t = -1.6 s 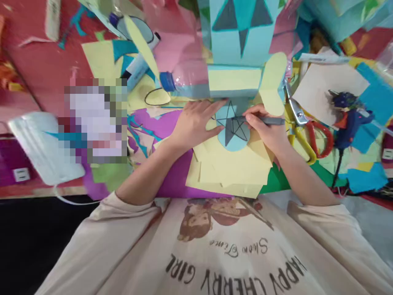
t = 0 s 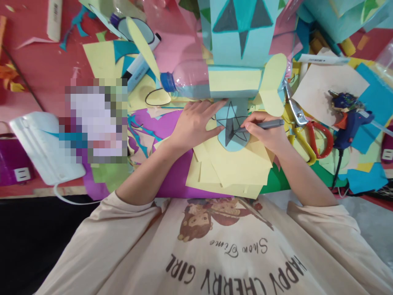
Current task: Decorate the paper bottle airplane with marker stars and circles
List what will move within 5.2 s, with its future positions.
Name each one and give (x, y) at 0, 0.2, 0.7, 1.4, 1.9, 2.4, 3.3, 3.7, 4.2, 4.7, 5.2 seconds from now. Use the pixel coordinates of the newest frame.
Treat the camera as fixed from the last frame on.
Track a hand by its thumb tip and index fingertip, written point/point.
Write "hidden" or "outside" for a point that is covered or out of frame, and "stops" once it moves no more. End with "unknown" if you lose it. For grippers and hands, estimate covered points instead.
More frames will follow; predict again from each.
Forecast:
right hand: (245, 125)/(244, 130) (247, 118)/(243, 122) (240, 121)/(242, 118) (240, 123)/(244, 125) (244, 128)/(247, 133) (245, 127)/(246, 131) (245, 121)/(245, 126) (245, 126)/(247, 131) (245, 117)/(246, 121) (246, 123)/(247, 126) (247, 124)/(248, 129)

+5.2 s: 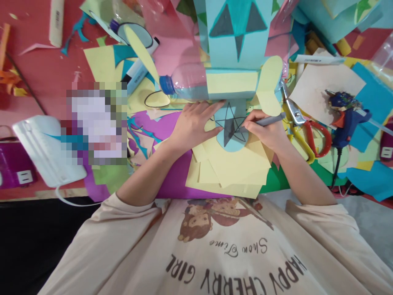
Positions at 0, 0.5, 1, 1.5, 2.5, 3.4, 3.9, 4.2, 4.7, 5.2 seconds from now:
right hand: (245, 125)/(246, 130) (242, 115)/(244, 121) (247, 124)/(247, 128) (245, 118)/(246, 123) (246, 119)/(247, 124) (248, 122)/(248, 126) (248, 114)/(248, 120) (246, 115)/(246, 121) (249, 121)/(249, 126) (247, 118)/(247, 122)

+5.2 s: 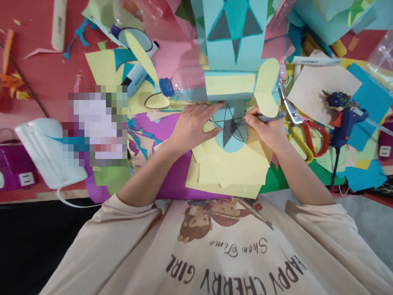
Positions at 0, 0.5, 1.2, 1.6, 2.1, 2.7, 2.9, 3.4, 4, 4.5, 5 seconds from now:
dark gray marker: (264, 119) (263, 120) (254, 114) (253, 114) (252, 115) (252, 120) (251, 122) (252, 121) (252, 116) (253, 113) (251, 119)
right hand: (246, 118)/(245, 122) (247, 123)/(246, 128) (246, 110)/(239, 105) (244, 111)/(241, 109) (242, 114)/(240, 112) (240, 119)/(237, 119) (241, 121)/(237, 121) (242, 120)/(238, 121) (241, 114)/(240, 114) (244, 112)/(241, 109) (240, 118)/(238, 118)

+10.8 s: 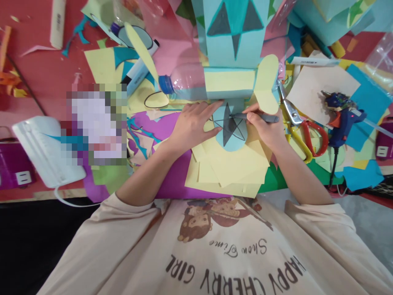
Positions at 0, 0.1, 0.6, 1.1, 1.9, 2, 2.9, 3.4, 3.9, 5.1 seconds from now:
dark gray marker: (255, 117) (255, 118) (255, 116) (257, 117) (257, 118) (255, 119) (263, 118) stops

